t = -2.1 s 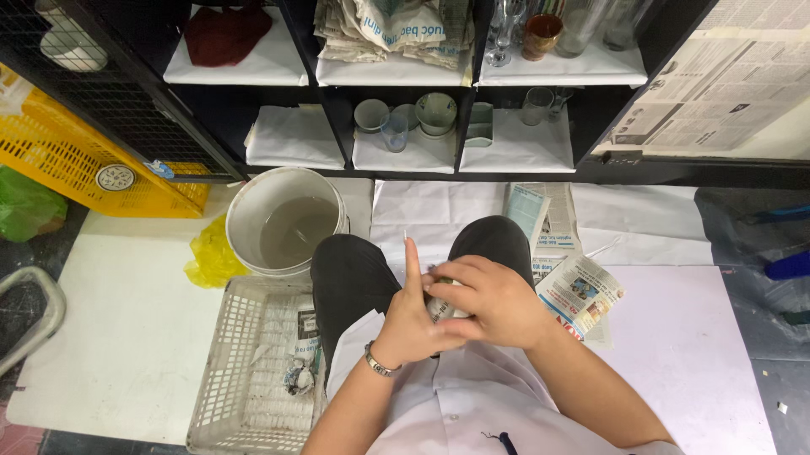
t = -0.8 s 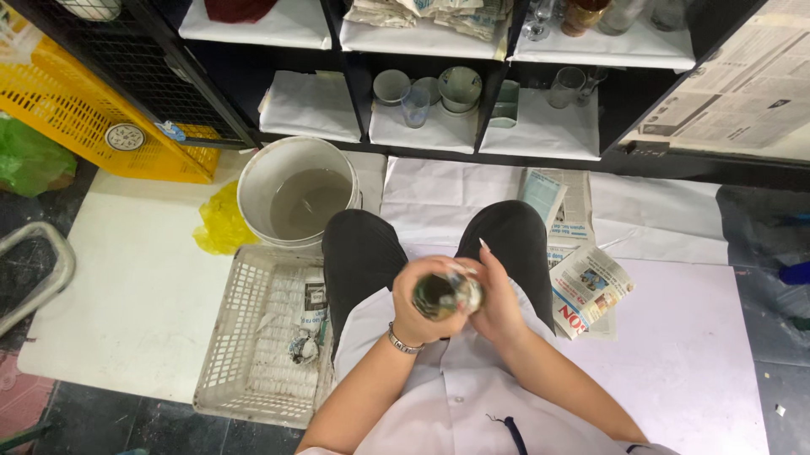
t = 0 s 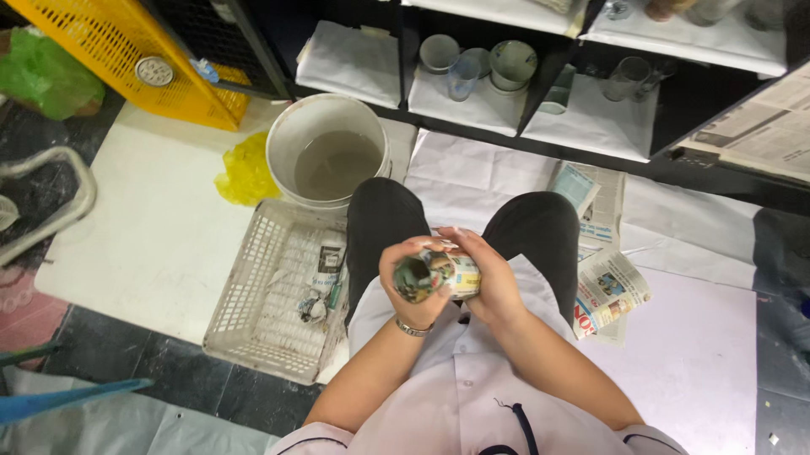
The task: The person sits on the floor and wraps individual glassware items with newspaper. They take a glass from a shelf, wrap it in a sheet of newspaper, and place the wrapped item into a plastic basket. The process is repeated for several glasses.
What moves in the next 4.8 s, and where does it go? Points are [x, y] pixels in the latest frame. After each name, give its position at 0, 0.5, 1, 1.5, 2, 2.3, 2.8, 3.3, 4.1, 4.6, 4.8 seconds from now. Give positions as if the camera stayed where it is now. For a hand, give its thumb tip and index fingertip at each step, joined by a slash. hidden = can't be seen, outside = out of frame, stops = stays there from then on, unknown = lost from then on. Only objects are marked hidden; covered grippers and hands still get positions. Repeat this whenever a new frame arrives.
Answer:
newspaper-wrapped glass: [442, 274] [404, 295] [362, 302] [285, 326] [317, 342] [316, 343] [322, 346] [324, 350] [313, 361] stops
left hand: [449, 281]/[417, 247] [417, 323]/[383, 271] [391, 308]/[371, 299] [305, 328]/[290, 322] [327, 336]/[310, 345] [327, 339]/[314, 349] [325, 358]/[310, 359] [334, 362]/[332, 365] [315, 324]/[311, 321] [402, 245]/[396, 227] [413, 253]/[409, 236]
right hand: [466, 238]/[447, 236] [440, 259]/[430, 270] [383, 284]/[370, 258] [442, 251]/[438, 219] [471, 261]/[465, 237] [469, 261]/[461, 240] [461, 267]/[454, 249] [454, 269]/[448, 256] [511, 212]/[509, 205] [537, 179]/[532, 176] [544, 174]/[543, 162]

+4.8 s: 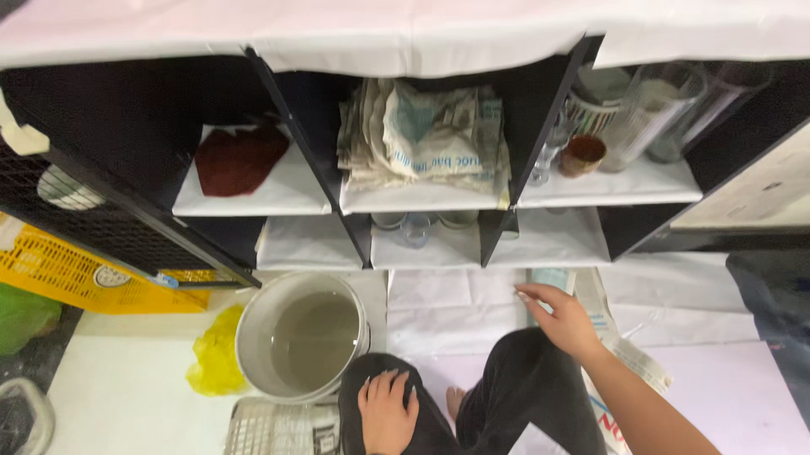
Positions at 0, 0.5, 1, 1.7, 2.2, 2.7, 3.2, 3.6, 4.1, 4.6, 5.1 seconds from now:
newspaper sheet with blue headline: [434, 133] [434, 133] [434, 133] [446, 125] [455, 128] [448, 194] [496, 410] outside outside [570, 438] [556, 431]
left hand: [410, 395]/[402, 375] [398, 405]/[396, 392] [396, 403]/[395, 391] [397, 399]/[397, 390] [399, 395]/[398, 387] [418, 373]/[400, 347] [460, 402]/[458, 391] [426, 450]/outside [438, 442]/[443, 438] [475, 429]/[463, 416] [494, 423]/[490, 413]
right hand: [526, 300]/[521, 285] [568, 190]/[577, 161] [564, 176]/[579, 155] [482, 170]/[481, 162] [472, 168]/[470, 134] [491, 257]/[492, 255] [486, 402]/[484, 398] [592, 418]/[589, 422] [601, 386]/[599, 382] [583, 346]/[578, 339] [562, 339]/[561, 329]

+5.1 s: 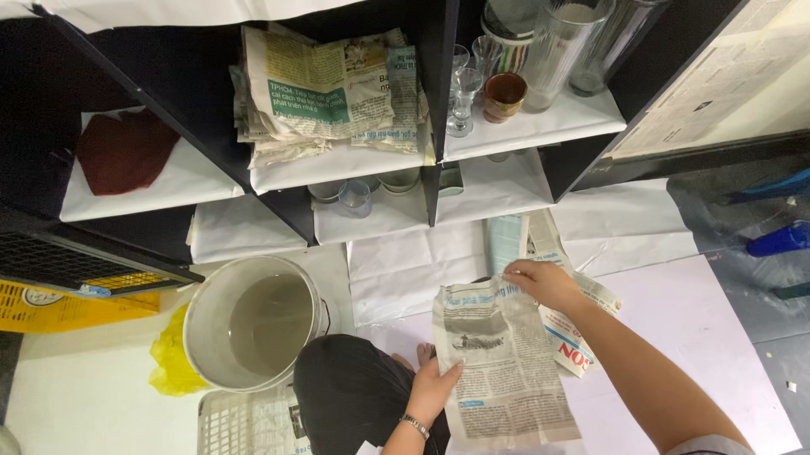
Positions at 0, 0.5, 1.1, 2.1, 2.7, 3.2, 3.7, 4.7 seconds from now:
newspaper sheet with blue headline: [501, 364] [508, 369] [501, 365] [489, 365] [486, 347] [484, 342] [480, 337] [486, 336]
small brown cup: [504, 96] [506, 102] [508, 164] [500, 376] [496, 379] [491, 369] stops
left hand: [459, 366]/[455, 356] [460, 377]/[460, 379] [456, 377]/[455, 374] [462, 424]/[462, 422] [477, 446]/[483, 401] [497, 406]/[486, 379] [489, 388]/[475, 383] [492, 393]/[482, 381]
right hand: [508, 273]/[508, 264] [501, 120]/[511, 104] [509, 189]/[515, 179] [508, 392]/[509, 381] [515, 398]/[507, 386] [534, 392]/[523, 368] [531, 397]/[508, 390] [505, 365]/[531, 372]

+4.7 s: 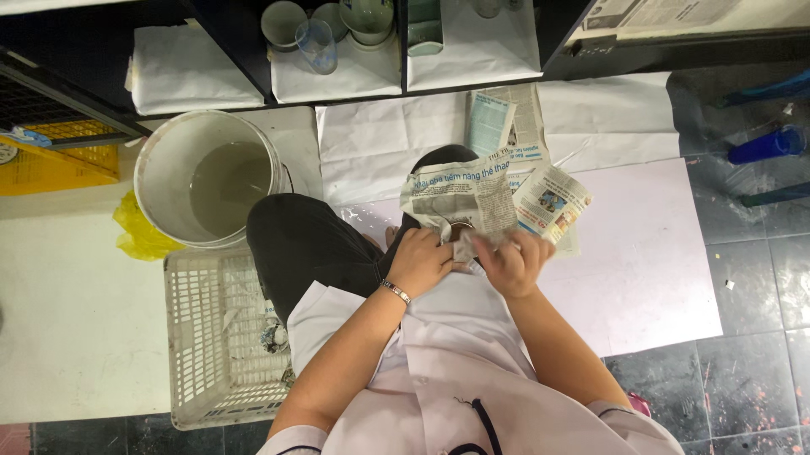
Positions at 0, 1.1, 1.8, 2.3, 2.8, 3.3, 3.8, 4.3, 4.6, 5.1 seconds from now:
newspaper sheet with blue headline: [458, 209] [458, 203] [451, 207] [436, 213] [443, 217] [446, 218] [428, 210] [450, 233] [442, 225] [439, 219]
left hand: [459, 264]/[451, 254] [457, 270]/[450, 239] [457, 267]/[448, 261] [459, 267]/[446, 263] [461, 270]/[451, 245] [457, 262]/[481, 237] [474, 246]/[515, 227] [443, 231]/[441, 228] [413, 235]/[424, 225] [463, 243]/[440, 216]
right hand: [473, 235]/[496, 238] [467, 267]/[466, 250] [475, 236]/[474, 223] [469, 252]/[457, 226] [472, 244]/[476, 204] [473, 243]/[473, 229] [469, 250]/[470, 234] [473, 240]/[467, 216] [471, 239]/[466, 216] [471, 239]/[474, 222]

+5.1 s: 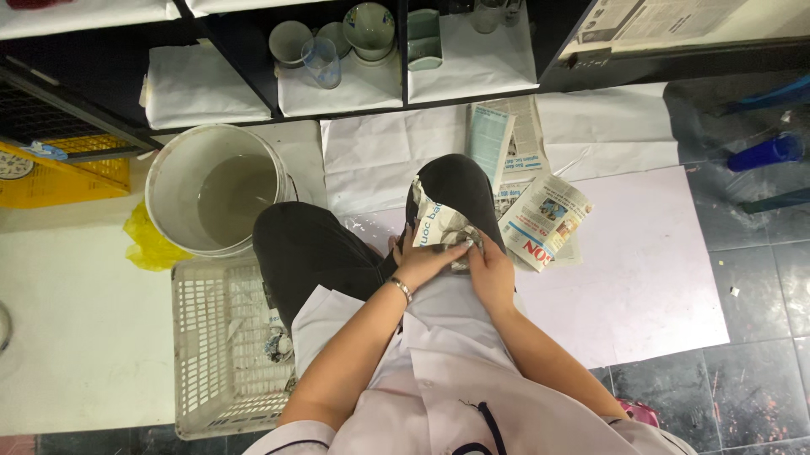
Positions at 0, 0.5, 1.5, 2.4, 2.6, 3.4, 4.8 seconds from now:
newspaper sheet with blue headline: [442, 225] [448, 223] [475, 250] [456, 242] [456, 243] [464, 255] [463, 256]
left hand: [465, 249]/[443, 222] [451, 229]/[445, 209] [473, 277]/[474, 249] [442, 263]/[435, 221] [444, 259]/[445, 228] [451, 244]/[458, 218] [422, 234]/[428, 213]
right hand: [473, 245]/[477, 229] [472, 246]/[475, 229] [483, 261]/[483, 227] [464, 266]/[463, 251] [464, 257]/[465, 252] [465, 285]/[473, 257] [465, 242]/[463, 239]

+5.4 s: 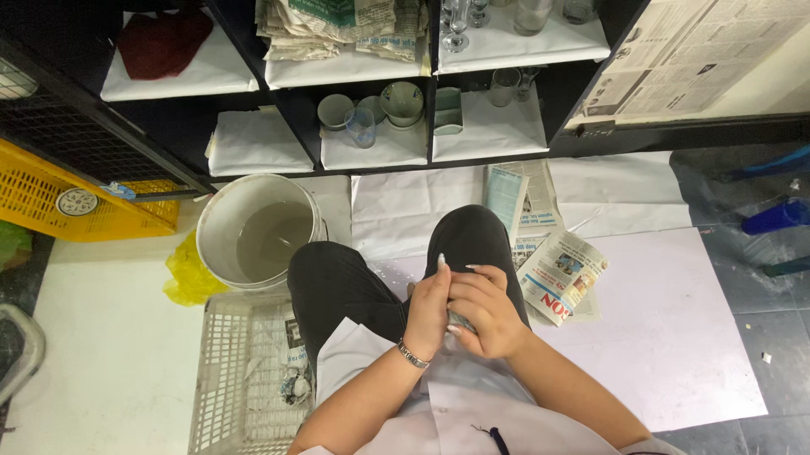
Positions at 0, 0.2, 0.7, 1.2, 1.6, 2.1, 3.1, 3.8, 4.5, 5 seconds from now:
newspaper sheet with blue headline: [459, 318] [464, 307] [447, 297] [428, 302] [439, 284] [450, 305] [456, 326] [472, 330] [470, 309] [453, 259]
left hand: [441, 266]/[467, 285] [449, 265]/[479, 282] [437, 273]/[453, 280] [408, 273]/[428, 269] [395, 277]/[388, 240] [474, 321]/[446, 284] [428, 295]/[442, 286] [486, 327]/[476, 309] [478, 315]/[471, 311] [438, 263]/[434, 239]
right hand: [449, 327]/[452, 307] [453, 329]/[465, 306] [443, 318]/[441, 291] [438, 302]/[419, 264] [425, 292]/[423, 256] [459, 276]/[440, 267] [447, 327]/[451, 312] [471, 306]/[456, 294] [495, 277]/[431, 258] [452, 278]/[458, 230]

